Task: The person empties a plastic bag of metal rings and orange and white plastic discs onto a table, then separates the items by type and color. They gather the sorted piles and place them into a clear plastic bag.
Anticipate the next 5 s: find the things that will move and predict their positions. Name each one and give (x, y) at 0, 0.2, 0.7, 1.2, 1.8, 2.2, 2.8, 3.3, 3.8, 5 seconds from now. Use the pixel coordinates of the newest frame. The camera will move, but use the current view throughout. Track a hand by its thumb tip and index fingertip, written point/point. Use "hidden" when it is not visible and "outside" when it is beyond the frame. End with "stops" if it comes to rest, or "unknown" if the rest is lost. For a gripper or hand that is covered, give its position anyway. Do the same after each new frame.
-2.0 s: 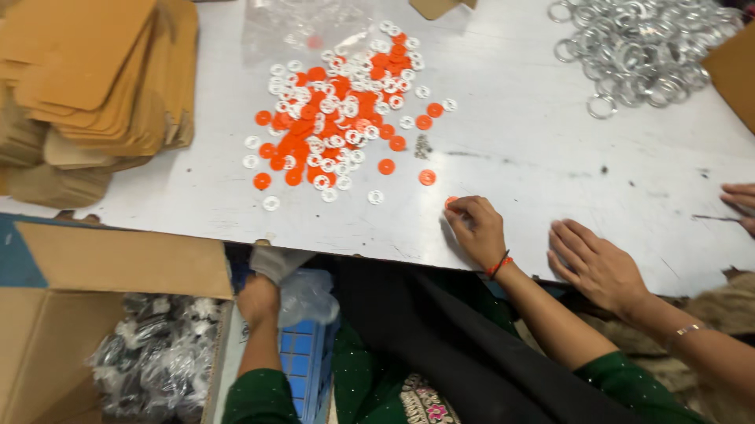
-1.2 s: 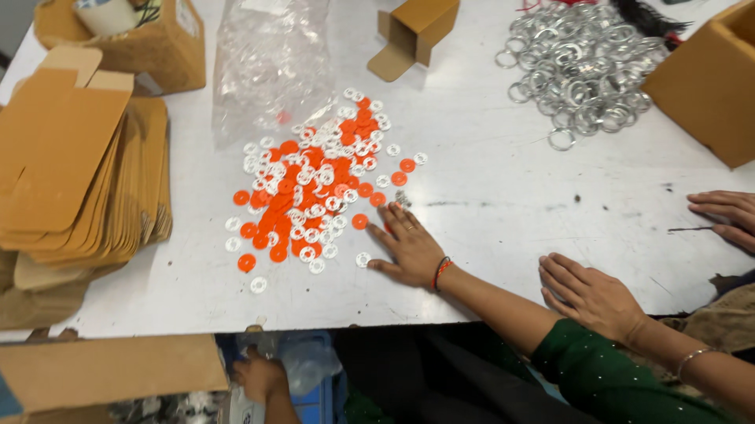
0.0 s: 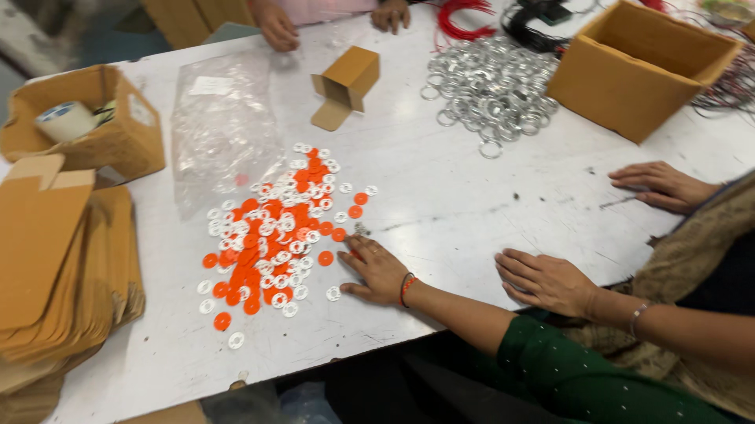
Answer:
pile of orange and white discs: (274, 239) (274, 239) (274, 239) (266, 234) (262, 235) stops
white plastic disc: hidden hidden hidden (320, 303) (320, 303) (310, 300) hidden hidden (292, 282) (292, 282)
white plastic disc: (334, 293) (334, 293) (334, 293) (334, 293) (334, 293) (322, 300) hidden hidden (306, 288) (306, 288)
left hand: (274, 399)/(260, 399) (266, 396)/(253, 400) (309, 403)/(296, 412) (295, 290)/(241, 276) (268, 289)/(247, 282) (340, 297)/(326, 287) (335, 274)/(307, 253) (321, 269)/(313, 261) (286, 292)/(273, 279) (278, 272)/(233, 274)
right hand: (342, 289)/(341, 252) (344, 289)/(344, 252) (371, 244)/(380, 198) (294, 280)/(281, 241) (360, 238)/(359, 231) (297, 235)/(293, 230) (332, 242)/(327, 238) (427, 268)/(421, 265) (530, 268)/(529, 265) (443, 274)/(445, 274)

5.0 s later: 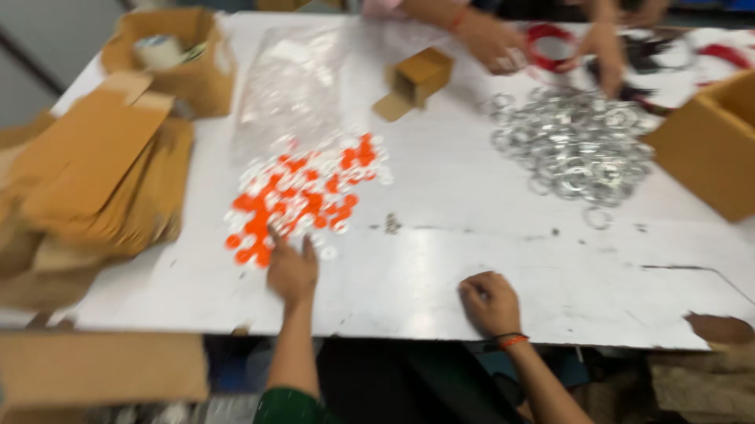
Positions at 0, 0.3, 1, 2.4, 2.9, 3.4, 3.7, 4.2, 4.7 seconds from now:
small bunch of white discs: hidden hidden hidden (399, 183) (446, 226) (459, 226) (465, 239) stops
white plastic disc: hidden hidden hidden hidden hidden hidden (495, 257) (526, 266) hidden
left hand: (307, 238)/(267, 228) (309, 243)/(285, 231) (326, 242)/(315, 237) (518, 335)/(494, 332) (517, 396)/(539, 409) (512, 406)/(530, 420) (514, 401)/(533, 416) (513, 401)/(532, 415) (509, 401)/(524, 414)
right hand: (465, 286)/(467, 287) (464, 289)/(466, 290) (478, 278)/(478, 275) (434, 210)/(432, 188) (475, 237)/(469, 224) (478, 279)/(478, 258) (498, 264)/(502, 258) (530, 266)/(529, 263) (494, 251)/(497, 230)

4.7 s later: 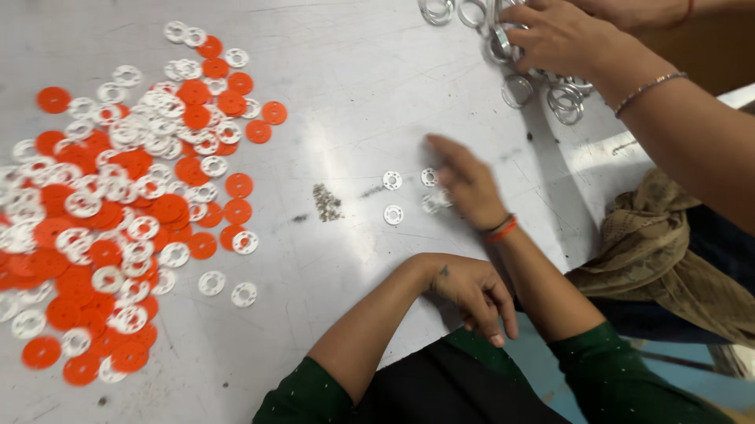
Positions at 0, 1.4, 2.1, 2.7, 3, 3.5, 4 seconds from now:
white plastic disc: (212, 283) (352, 233) hidden hidden hidden hidden hidden
white plastic disc: (244, 294) (370, 216) hidden hidden hidden hidden hidden
white plastic disc: hidden hidden hidden hidden hidden (301, 182) (413, 175)
left hand: (495, 341)/(506, 339) (516, 357)/(514, 326) (524, 333)/(522, 330) (526, 361)/(515, 332) (522, 347)/(526, 333) (528, 355)/(523, 332) (531, 356)/(559, 309)
right hand: (436, 170)/(431, 138) (396, 294)/(369, 238) (231, 196)/(212, 185) (441, 179)/(439, 157) (253, 141)/(255, 105) (318, 165)/(313, 160) (255, 205)/(243, 187)

